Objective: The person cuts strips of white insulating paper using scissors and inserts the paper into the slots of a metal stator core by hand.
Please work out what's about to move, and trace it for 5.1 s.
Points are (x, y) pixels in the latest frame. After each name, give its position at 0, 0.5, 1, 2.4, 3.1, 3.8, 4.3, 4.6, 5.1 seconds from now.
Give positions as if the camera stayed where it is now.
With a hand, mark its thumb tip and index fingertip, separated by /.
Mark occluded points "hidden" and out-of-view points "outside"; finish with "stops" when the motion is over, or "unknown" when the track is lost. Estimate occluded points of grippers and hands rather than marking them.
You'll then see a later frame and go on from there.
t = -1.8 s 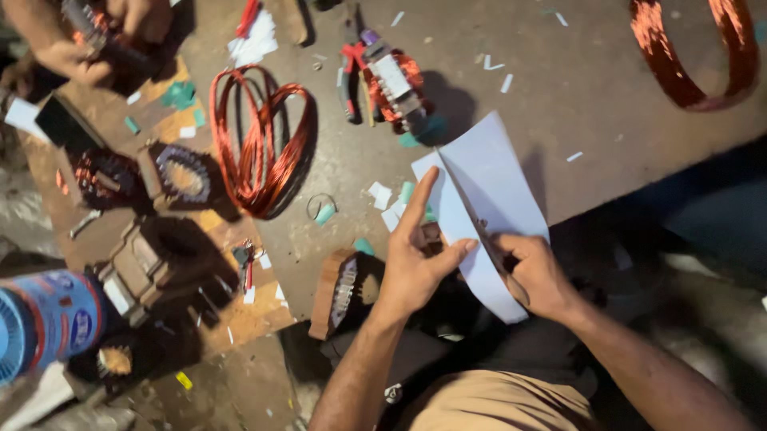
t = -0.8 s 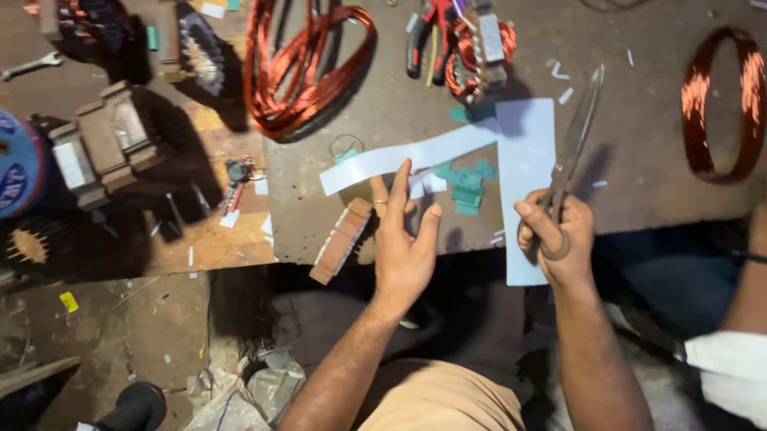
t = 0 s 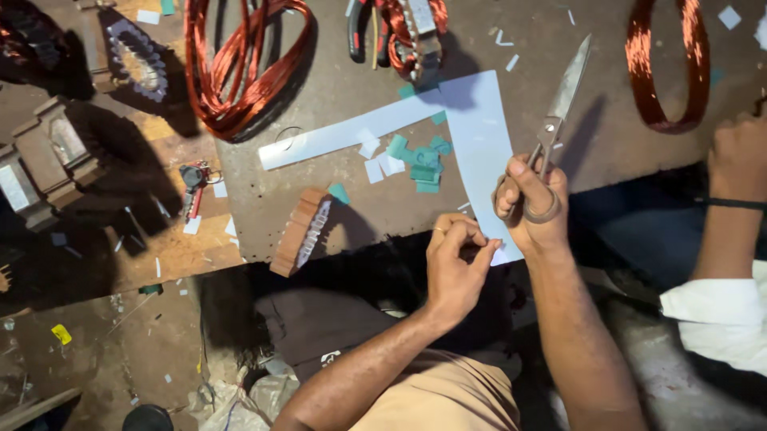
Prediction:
large metal scissors: (549, 132) (588, 252) (556, 309) (479, 313) (482, 320) (482, 284) (476, 287) (480, 286) (485, 278)
wider white paper sheet: (482, 165) (498, 191) (493, 181) (491, 183) (489, 207) (501, 214) (499, 230) (506, 240) (519, 241)
left hand: (499, 240)/(481, 242) (481, 266)/(480, 239) (489, 252)/(487, 222) (479, 265)/(479, 217) (480, 258)/(475, 212) (481, 279)/(472, 215) (474, 263)/(466, 197) (477, 281)/(468, 215) (480, 269)/(475, 209)
right hand: (516, 162)/(513, 170) (540, 266)/(550, 256) (498, 330)/(504, 337) (455, 357)/(469, 357) (456, 356)/(471, 359) (458, 338)/(467, 334) (452, 342)/(461, 332) (456, 339)/(461, 323) (462, 335)/(469, 311)

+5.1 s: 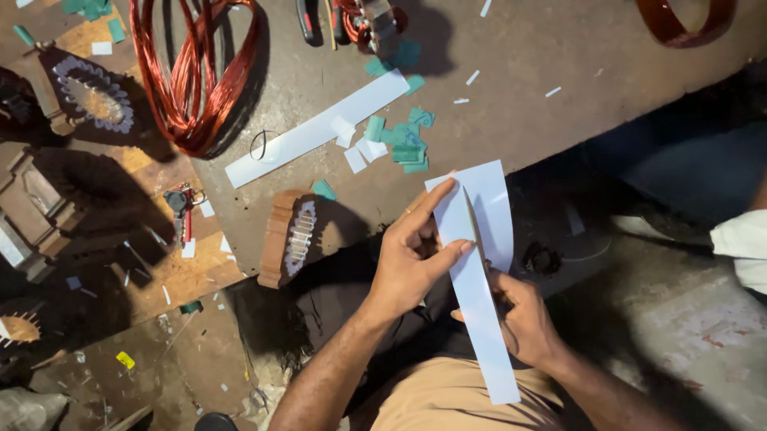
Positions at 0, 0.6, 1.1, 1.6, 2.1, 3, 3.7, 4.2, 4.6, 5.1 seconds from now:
large metal scissors: (483, 254) (492, 89) (601, 154) (476, 149) (464, 258) (451, 305) (446, 298) (441, 295) (447, 292) (451, 293)
wider white paper sheet: (491, 218) (499, 56) (439, 116) stops
narrow white paper strip: hidden (474, 121) (467, 157) (384, 205) (362, 198) (351, 190) (356, 193) (360, 205) (372, 212) (388, 231)
left hand: (466, 250)/(451, 185) (478, 95)/outside (424, 202)/(418, 186) (393, 293)/(393, 283) (406, 267)/(389, 232) (405, 263)/(384, 221) (410, 268)/(387, 225) (414, 278)/(387, 231) (423, 289)/(392, 233) (412, 269)/(385, 219)
right hand: (464, 317)/(470, 291) (478, 174)/(474, 160) (485, 182)/(507, 163) (402, 201)/(412, 171) (446, 309)/(453, 295) (448, 364)/(460, 348) (442, 352)/(455, 338) (436, 345)/(452, 330) (438, 340)/(456, 329) (441, 338)/(454, 328)

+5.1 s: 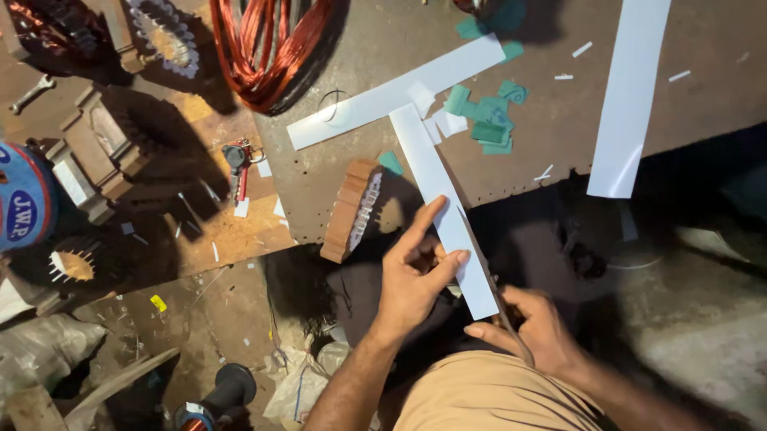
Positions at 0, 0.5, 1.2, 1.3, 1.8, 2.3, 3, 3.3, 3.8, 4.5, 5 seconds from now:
large metal scissors: (493, 285) (495, 274) (494, 272) (492, 272) (496, 276) (493, 269) (570, 262) (569, 254) (528, 265) (548, 249) (523, 235)
narrow white paper strip: (445, 212) (460, 229) (466, 253) (465, 249) (474, 268) (481, 298) (449, 276) (387, 292) (390, 283) (475, 188) (435, 174)
left hand: (465, 257)/(442, 199) (475, 274)/(454, 211) (470, 263)/(450, 204) (468, 261)/(451, 205) (478, 281)/(455, 209) (473, 268)/(452, 203) (432, 265)/(340, 213) (473, 293)/(473, 288) (456, 257)/(459, 244) (473, 261)/(454, 219) (455, 247)/(446, 213)
right hand: (477, 330)/(490, 322) (477, 323)/(474, 299) (473, 327)/(478, 299) (475, 326)/(478, 306) (477, 316)/(477, 302) (472, 323)/(475, 295) (518, 321)/(515, 291) (517, 300)/(521, 271) (490, 305)/(492, 291) (492, 283)/(501, 260) (474, 269)/(481, 247)

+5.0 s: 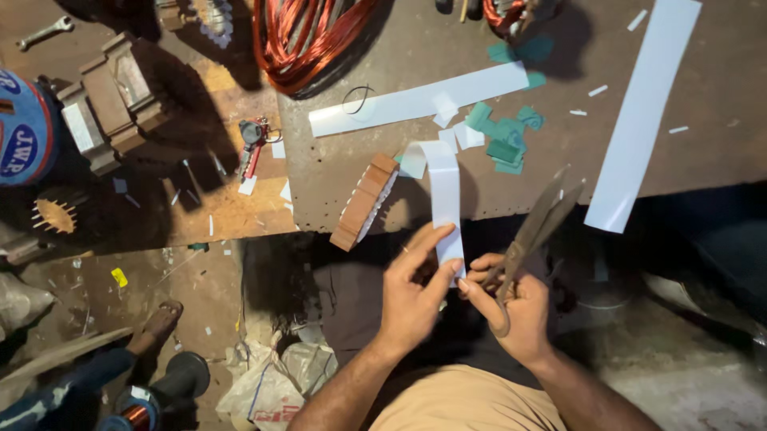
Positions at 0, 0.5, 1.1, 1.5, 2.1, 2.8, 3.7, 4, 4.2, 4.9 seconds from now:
large metal scissors: (516, 255) (491, 301) (478, 310) (476, 311) (473, 304) (474, 303) (478, 309) (480, 304) (478, 306) (484, 308)
narrow white paper strip: (443, 186) (432, 183) (432, 185) (429, 184) (427, 187) (436, 207) (442, 233) (448, 248) (447, 249) (455, 263)
left hand: (454, 257)/(449, 224) (454, 256)/(435, 199) (457, 263)/(436, 198) (454, 262)/(433, 198) (455, 265)/(430, 201) (463, 285)/(441, 222) (455, 261)/(434, 199) (460, 279)/(437, 212) (460, 281)/(439, 214) (456, 265)/(432, 197)
right hand: (467, 283)/(475, 263) (467, 348)/(480, 344) (461, 361)/(476, 352) (460, 359)/(478, 353) (458, 351)/(477, 346) (455, 344)/(474, 331) (455, 348)/(475, 338) (456, 345)/(470, 326) (456, 346)/(469, 328) (460, 357)/(473, 338)

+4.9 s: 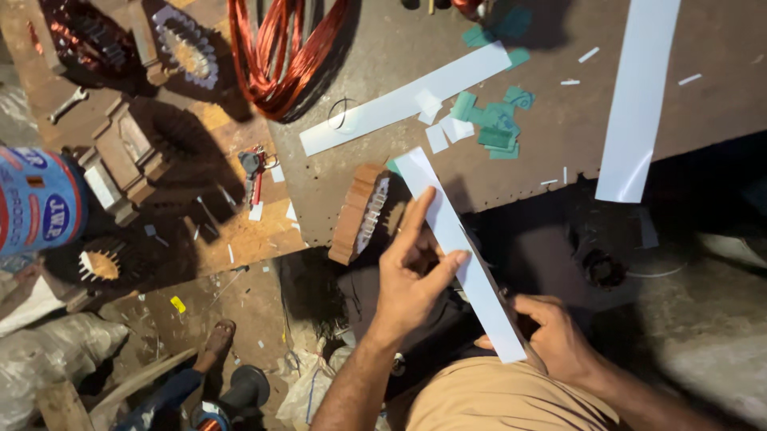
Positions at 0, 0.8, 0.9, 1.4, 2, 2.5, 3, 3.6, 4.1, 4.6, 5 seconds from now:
large metal scissors: (502, 293) (500, 284) (500, 284) (499, 282) (498, 274) (566, 255) (516, 238) (485, 234) (486, 233) (483, 231) (480, 228)
narrow white paper strip: (461, 254) (472, 266) (473, 266) (480, 282) (479, 280) (410, 271) (392, 245) (386, 223) (384, 225) (386, 221) (389, 218)
left hand: (462, 256)/(429, 189) (476, 273)/(445, 205) (477, 276)/(445, 207) (486, 293)/(452, 217) (492, 305)/(457, 224) (462, 290)/(411, 216) (452, 198)/(452, 181) (449, 171)/(449, 155) stops
right hand: (483, 347)/(495, 326) (482, 334)/(491, 315) (481, 335)/(495, 317) (484, 325)/(490, 302) (490, 312)/(492, 298) (521, 314)/(520, 289) (486, 278)/(492, 268) (461, 278)/(477, 252) (466, 275)/(488, 271) (460, 273)/(485, 268) (458, 277)/(475, 246)

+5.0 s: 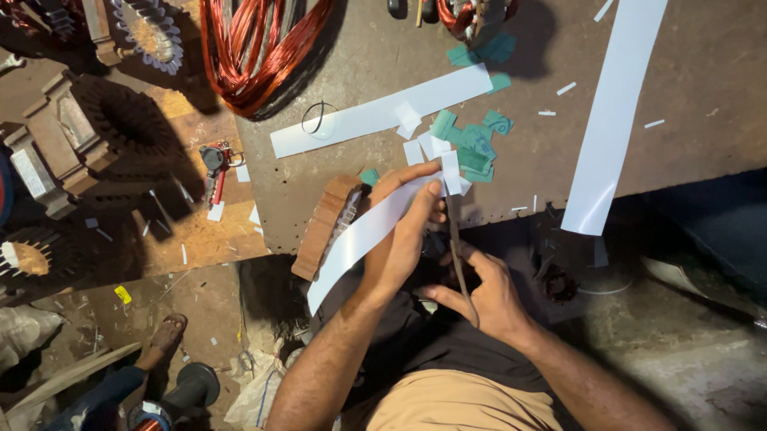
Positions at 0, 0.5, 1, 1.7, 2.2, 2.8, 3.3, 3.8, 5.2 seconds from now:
narrow white paper strip: (366, 232) (365, 229) (369, 224) (373, 218) (379, 214) (387, 208) (400, 200) (410, 195) (429, 181)
right hand: (430, 295)/(449, 264) (428, 294)/(447, 260) (427, 295)/(446, 263) (429, 292)/(450, 282) (428, 292)/(449, 281) (429, 298)/(446, 256) stops

